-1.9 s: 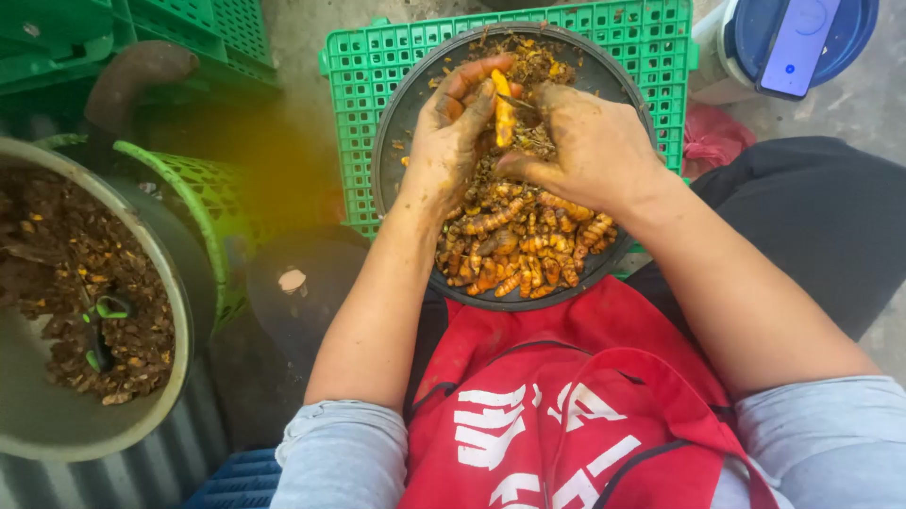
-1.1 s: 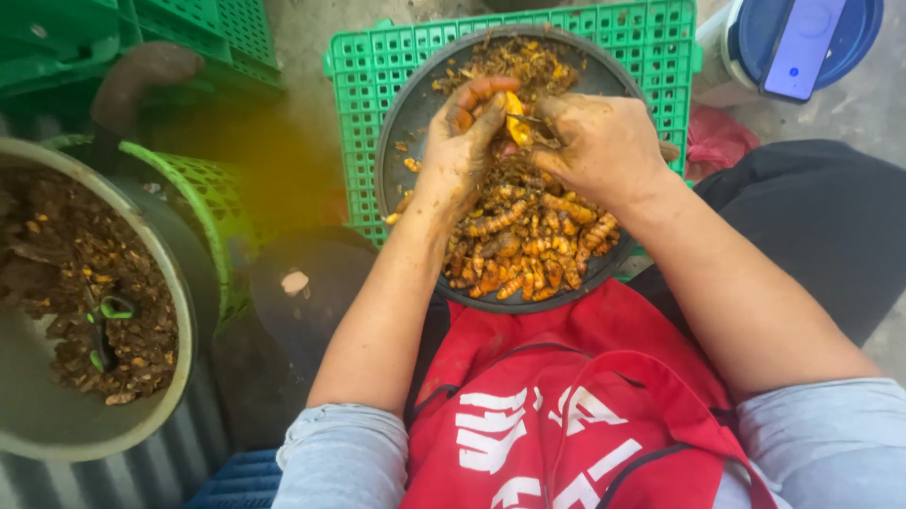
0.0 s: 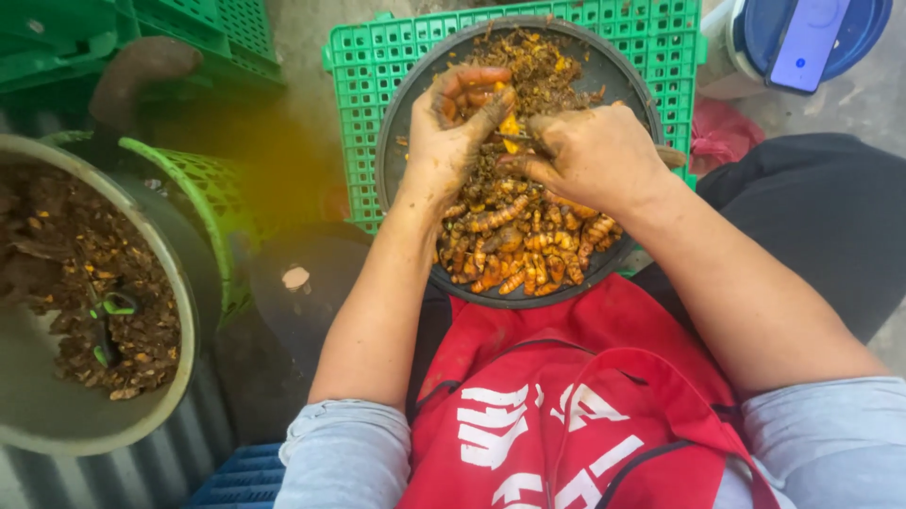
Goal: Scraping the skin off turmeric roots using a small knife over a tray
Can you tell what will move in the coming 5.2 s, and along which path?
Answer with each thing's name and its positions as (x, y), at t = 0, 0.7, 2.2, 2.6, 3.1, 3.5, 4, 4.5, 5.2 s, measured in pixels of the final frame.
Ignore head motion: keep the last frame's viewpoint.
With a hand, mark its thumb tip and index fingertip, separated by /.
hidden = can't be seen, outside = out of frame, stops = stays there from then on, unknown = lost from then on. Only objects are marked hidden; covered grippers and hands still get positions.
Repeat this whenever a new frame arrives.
small knife with wooden handle: (538, 140) (548, 129) (547, 144) (541, 140) (552, 86) (542, 123) (535, 141) (533, 143) (545, 121)
left hand: (509, 97)/(501, 79) (492, 86)/(492, 63) (504, 91)/(506, 76) (500, 93)/(497, 77) (494, 93)/(505, 66) (507, 98)/(511, 76) (506, 98)/(501, 83) (501, 95)/(500, 79) (508, 98)/(520, 80)
right hand: (507, 162)/(549, 147) (517, 153)/(560, 128) (506, 156)/(555, 131) (522, 151)/(550, 138) (546, 96)/(558, 89) (503, 159)/(542, 114) (519, 156)/(540, 136) (510, 153)/(540, 142) (505, 171)/(534, 107)

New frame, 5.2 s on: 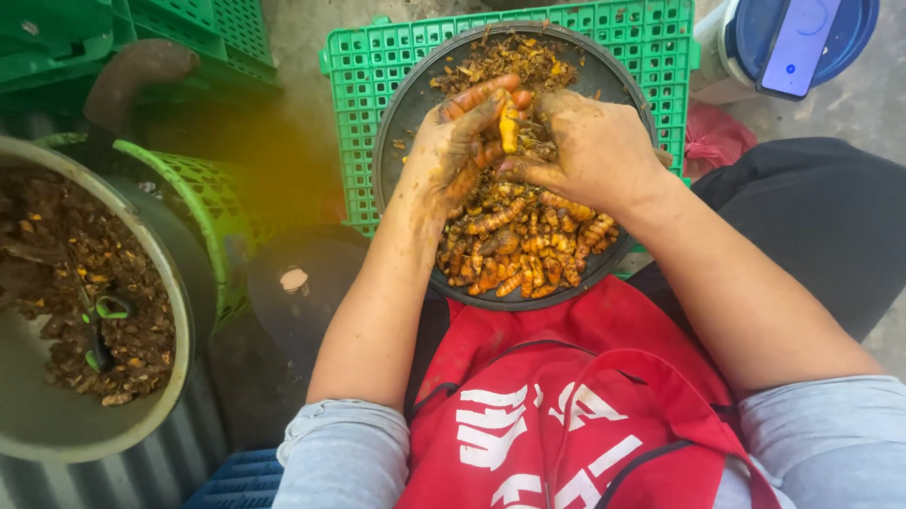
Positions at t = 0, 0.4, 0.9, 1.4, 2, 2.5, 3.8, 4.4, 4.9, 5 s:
small knife with wooden handle: (541, 122) (530, 146) (534, 141) (534, 141) (524, 182) (545, 216) (538, 144) (554, 161) (542, 125) (547, 118)
long peeled turmeric root: (508, 123) (506, 119) (506, 117) (503, 120) (487, 118) hidden hidden hidden hidden hidden
left hand: (505, 98)/(516, 80) (501, 95)/(511, 77) (496, 101)/(513, 75) (497, 96)/(507, 74) (489, 87)/(470, 88) (458, 61)/(424, 30) (414, 187)/(423, 152) (415, 174)/(413, 163) (459, 172)/(462, 70) (464, 189)/(494, 64)
right hand: (501, 171)/(530, 107) (512, 156)/(539, 145) (519, 157)/(545, 139) (502, 162)/(543, 145) (488, 197)/(539, 187) (531, 241)/(566, 219) (549, 204)/(517, 151) (583, 196)/(588, 161) (565, 145)/(562, 135) (572, 135)/(562, 123)

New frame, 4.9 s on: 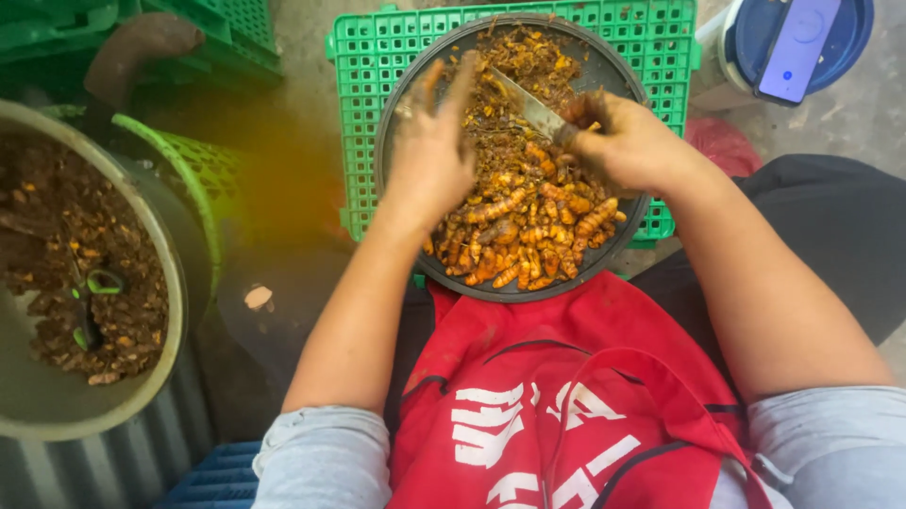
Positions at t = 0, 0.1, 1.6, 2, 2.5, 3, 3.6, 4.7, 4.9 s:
small knife with wooden handle: (546, 120) (551, 113) (592, 127) (621, 112) (575, 132) (558, 100) (547, 99) (563, 142) (556, 143)
short knobby turmeric root: hidden hidden hidden hidden hidden (440, 142) (532, 122) (551, 121) (549, 119)
left hand: (463, 162)/(471, 60) (467, 178)/(503, 55) (497, 190)/(569, 90) (501, 143)/(480, 144) (416, 149)/(425, 128) (434, 149)/(441, 142) (525, 120)/(541, 99) (544, 137)/(553, 107) (538, 134)/(548, 106)
right hand: (568, 140)/(565, 130) (575, 130)/(566, 119) (628, 169)/(616, 60) (647, 144)/(641, 86) (609, 150)/(593, 144) (577, 132)/(562, 117) (526, 157)/(558, 94) (554, 151)/(581, 151) (551, 155)/(581, 148)

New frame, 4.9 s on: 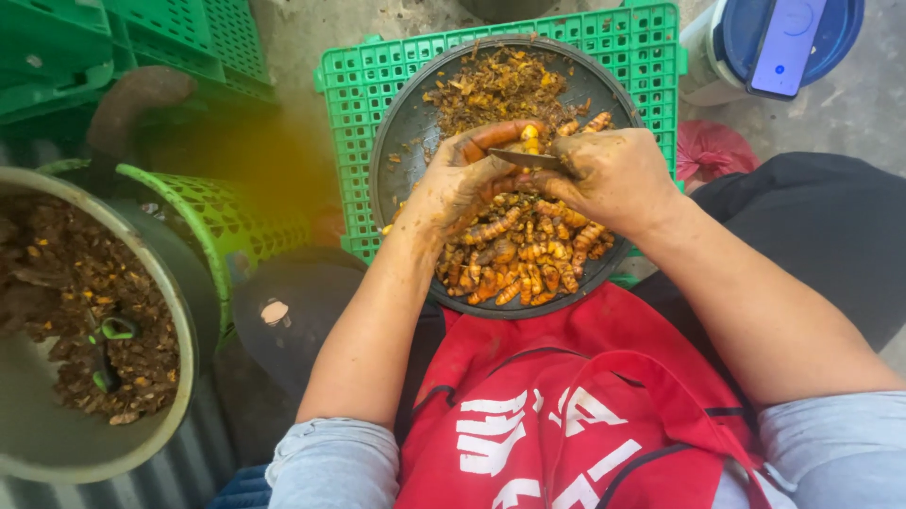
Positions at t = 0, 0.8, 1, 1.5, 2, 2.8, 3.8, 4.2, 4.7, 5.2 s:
small knife with wooden handle: (541, 163) (513, 125) (512, 136) (556, 145) (535, 162) (501, 121) (553, 141) (535, 140) (505, 120) (507, 140)
short knobby turmeric root: (531, 140) (494, 150) (500, 155) (530, 149) (523, 144) (491, 144) (531, 144) (520, 143) (500, 141) (493, 147)
left hand: (521, 156)/(529, 126) (488, 141)/(487, 121) (499, 145)/(502, 124) (525, 141)/(527, 120) (519, 138)/(521, 123) (483, 137)/(484, 119) (540, 149)/(534, 124) (525, 148)/(520, 121) (498, 139)/(494, 107) (486, 148)/(488, 116)
right hand: (536, 174)/(566, 165) (506, 176)/(530, 122) (497, 174)/(526, 144) (546, 179)/(563, 148) (533, 174)/(558, 169) (494, 182)/(516, 118) (518, 174)/(555, 141) (527, 170)/(554, 150) (496, 163)/(526, 132) (496, 170)/(525, 141)

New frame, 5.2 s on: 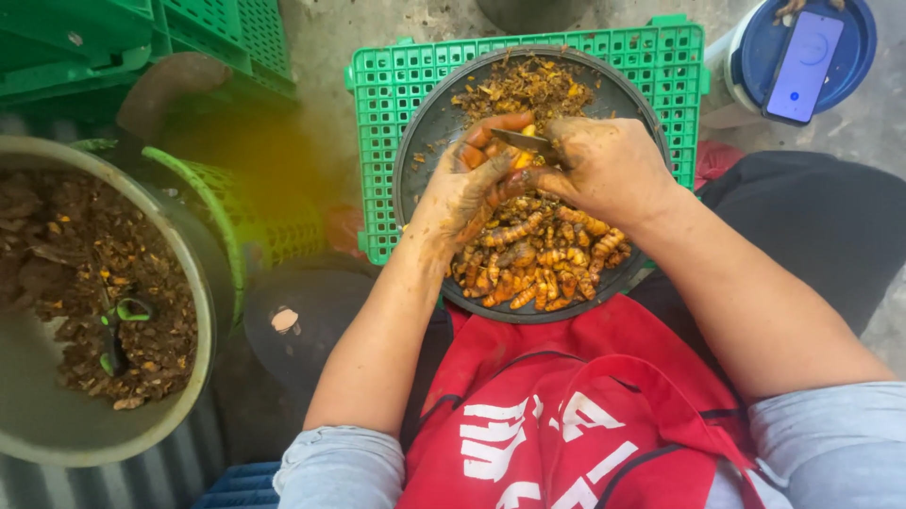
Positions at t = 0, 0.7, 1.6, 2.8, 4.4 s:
small knife with wooden handle: (538, 144) (569, 145) (543, 134) (553, 196) (582, 237)
short knobby turmeric root: (525, 150) (551, 127) (526, 126) (512, 128) hidden
left hand: (519, 150)/(522, 119) (547, 141)/(553, 107) (523, 131)/(523, 101) (514, 123)/(510, 98) (495, 204)/(479, 180)
right hand: (526, 172)/(555, 146) (558, 158)/(586, 146) (525, 154)/(565, 137) (572, 188)/(563, 168) unknown

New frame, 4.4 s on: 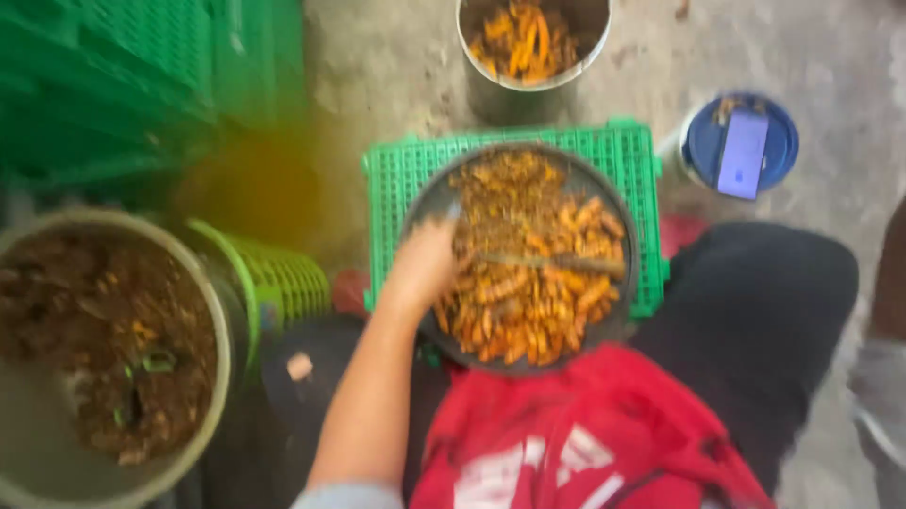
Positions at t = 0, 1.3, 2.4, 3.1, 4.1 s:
small knife with wooden handle: (549, 262) (527, 228) (513, 160) (493, 164) (496, 193)
short knobby turmeric root: hidden (463, 162) (458, 160) (479, 179) (489, 182)
left hand: (469, 241)/(453, 222) (457, 157)/(456, 142) (453, 155)/(454, 140) (472, 172)/(478, 162) (484, 173)/(485, 166)

